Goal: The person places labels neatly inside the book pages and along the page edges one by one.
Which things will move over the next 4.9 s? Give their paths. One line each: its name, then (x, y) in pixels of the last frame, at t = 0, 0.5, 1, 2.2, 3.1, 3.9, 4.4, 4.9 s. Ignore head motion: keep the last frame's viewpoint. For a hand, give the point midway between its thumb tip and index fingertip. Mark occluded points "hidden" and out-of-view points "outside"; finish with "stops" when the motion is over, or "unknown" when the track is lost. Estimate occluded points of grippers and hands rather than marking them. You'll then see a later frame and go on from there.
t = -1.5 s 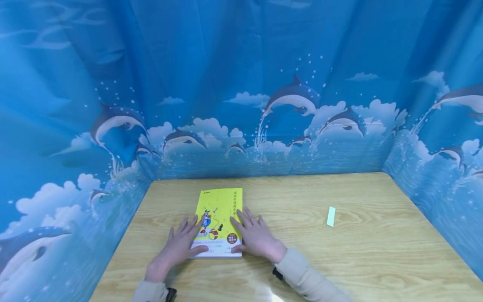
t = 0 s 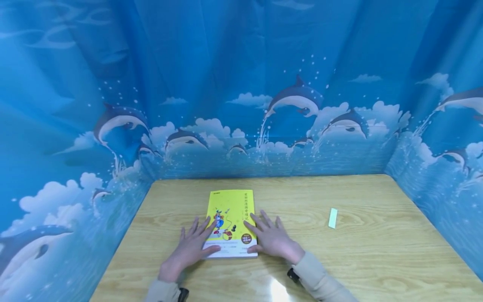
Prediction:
yellow paperback book: (231, 222) (237, 222) (244, 223) (258, 223) (269, 224) (273, 225) stops
right hand: (245, 237) (251, 237) (258, 238) unknown

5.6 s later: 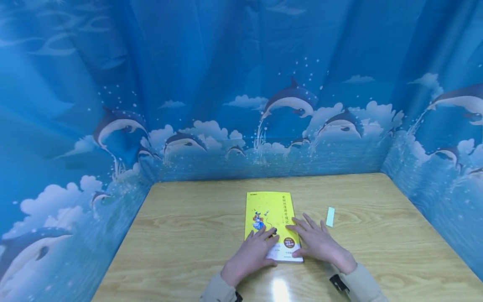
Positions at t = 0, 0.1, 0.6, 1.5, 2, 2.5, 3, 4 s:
yellow paperback book: (272, 226) (271, 226) (271, 226) (271, 223) (269, 223) (268, 224) (262, 224) (249, 225)
left hand: (278, 251) (278, 251) (278, 251) (270, 239) (264, 236) (259, 235) (236, 224) (236, 228)
right hand: (289, 242) (290, 242) (292, 238) (293, 219) (266, 221) (259, 220) (249, 222) (244, 232)

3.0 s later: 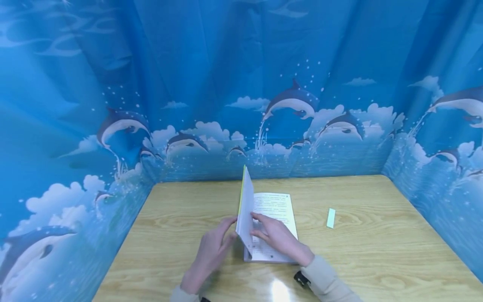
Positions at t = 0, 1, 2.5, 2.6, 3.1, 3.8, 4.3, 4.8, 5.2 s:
yellow paperback book: (263, 225) (250, 225) (250, 226) (249, 226) (251, 226) (259, 229) stops
left hand: (237, 224) (237, 228) (247, 229) stops
right hand: (250, 222) (245, 233) (261, 237) (261, 238) (262, 238) (271, 242) (273, 243) (284, 241) (312, 225)

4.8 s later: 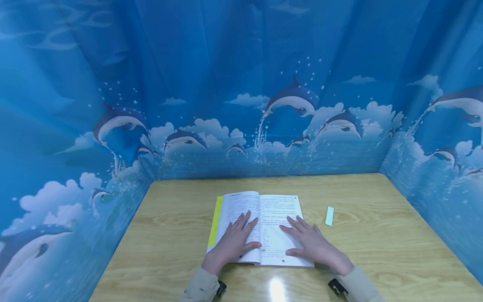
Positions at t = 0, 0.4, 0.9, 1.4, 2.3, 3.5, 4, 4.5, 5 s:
pale green sticky label pad: (329, 216) (329, 216) (329, 216) (329, 217) (328, 218) (326, 221) (327, 224) stops
right hand: (283, 239) (311, 223) (326, 218) (328, 218) (329, 217) (329, 215) (330, 214) (328, 217) (327, 217)

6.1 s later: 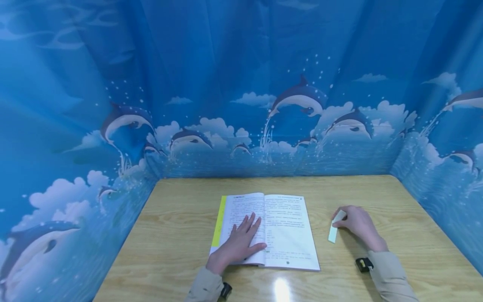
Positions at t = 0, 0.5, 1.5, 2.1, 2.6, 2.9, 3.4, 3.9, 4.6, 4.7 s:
single pale green label: hidden hidden hidden hidden (335, 212) (334, 212) (332, 215) (331, 211) (314, 203) (312, 203)
right hand: (335, 223) (335, 221) (334, 219) (335, 218) (334, 212) (331, 212) (327, 213) (324, 209) (308, 202) (305, 202)

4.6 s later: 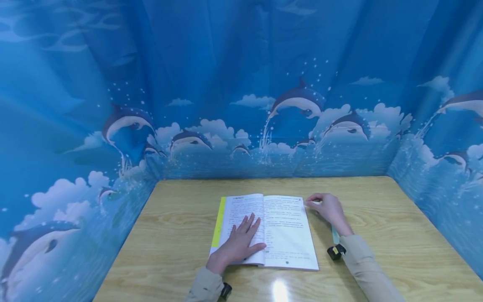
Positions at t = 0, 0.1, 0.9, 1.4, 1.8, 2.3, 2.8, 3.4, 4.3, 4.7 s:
right hand: (306, 202) (304, 202) (302, 205) (302, 205) (302, 205) (305, 202) (315, 199) (330, 224) (334, 233) (333, 230)

